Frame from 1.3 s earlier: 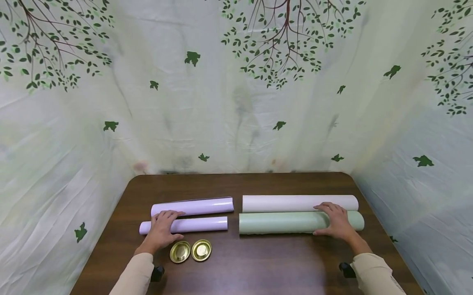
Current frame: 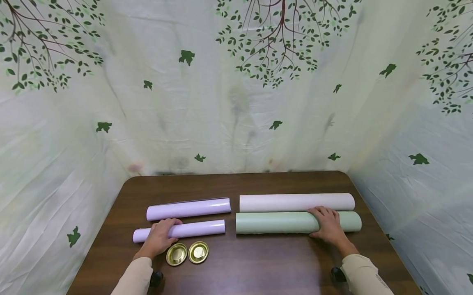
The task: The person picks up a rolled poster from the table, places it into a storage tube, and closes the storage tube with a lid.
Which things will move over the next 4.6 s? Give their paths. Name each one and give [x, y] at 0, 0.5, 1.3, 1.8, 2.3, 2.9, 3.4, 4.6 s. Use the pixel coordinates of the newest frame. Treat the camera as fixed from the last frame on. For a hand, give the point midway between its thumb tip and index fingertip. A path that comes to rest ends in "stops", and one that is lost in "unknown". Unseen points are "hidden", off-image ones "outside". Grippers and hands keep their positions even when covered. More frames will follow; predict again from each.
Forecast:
rolled lavender poster: [180, 230] [178, 231] [178, 223] [176, 221] [177, 219] [180, 220] [184, 219] [204, 215]
light green storage tube: [298, 223] [298, 223] [298, 223] [299, 222] [302, 221] [304, 218] [304, 215] [304, 210]
left hand: [173, 232] [171, 231] [170, 223] [169, 221] [170, 219] [173, 220] [176, 219] [196, 214]
right hand: [302, 222] [302, 222] [302, 221] [302, 222] [306, 221] [309, 218] [309, 214] [309, 210]

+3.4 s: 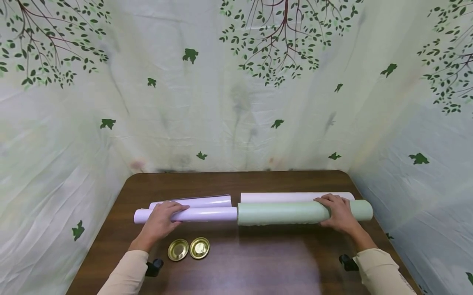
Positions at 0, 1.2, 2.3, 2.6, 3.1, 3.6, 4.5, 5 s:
rolled lavender poster: [186, 215] [206, 211] [223, 212] [226, 212] [227, 214] [229, 213] [220, 211] [222, 211]
left hand: [179, 215] [199, 211] [213, 212] [218, 213] [223, 212] [223, 211] [183, 202] [184, 209]

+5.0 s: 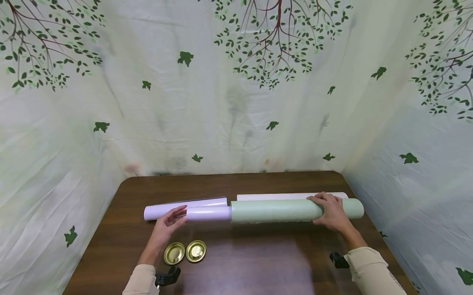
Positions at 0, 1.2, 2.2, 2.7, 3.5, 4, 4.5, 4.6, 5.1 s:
light green storage tube: [297, 211] [295, 209] [293, 208] stops
left hand: [180, 212] [189, 214] [203, 212] [211, 212] [216, 212] [218, 212] [201, 227] [198, 230] [193, 247]

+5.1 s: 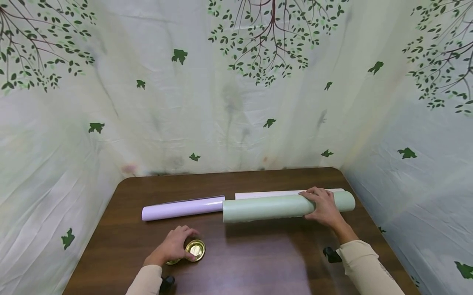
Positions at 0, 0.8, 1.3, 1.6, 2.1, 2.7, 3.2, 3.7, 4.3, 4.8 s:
round gold metal lid: [195, 250] [195, 249] [195, 248] [197, 244] [199, 237] [201, 229] [210, 221] [215, 217] [219, 214] [220, 214]
left hand: [191, 247] [191, 251] [193, 249] [193, 245] [196, 239] [200, 229] [206, 220] [211, 215] [214, 213] [217, 212]

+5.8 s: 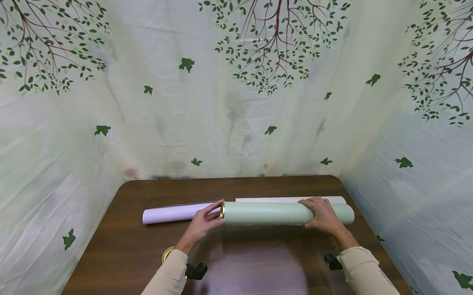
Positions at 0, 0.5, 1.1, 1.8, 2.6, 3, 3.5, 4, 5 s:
light green storage tube: [289, 214] [289, 213] [290, 213] [288, 213] [286, 212] [285, 213] [285, 213] [285, 216] [277, 228]
left hand: [218, 211] [218, 212] [220, 213] [218, 213] [219, 211] [222, 214] [231, 214] [233, 218] [227, 229]
right hand: [293, 214] [294, 213] [295, 213] [293, 212] [290, 211] [290, 212] [290, 212] [289, 215] [280, 228]

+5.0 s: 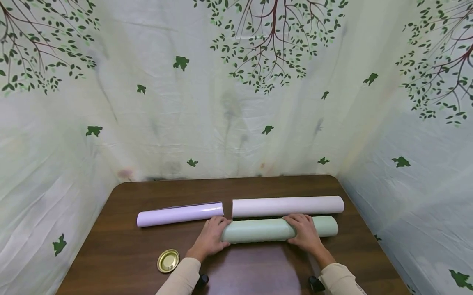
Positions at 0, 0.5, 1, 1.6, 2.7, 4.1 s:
left hand: [224, 231] [223, 233] [224, 233] [213, 221] [173, 210] [173, 217]
right hand: [278, 229] [276, 230] [275, 229] [277, 215] [285, 203] [280, 207]

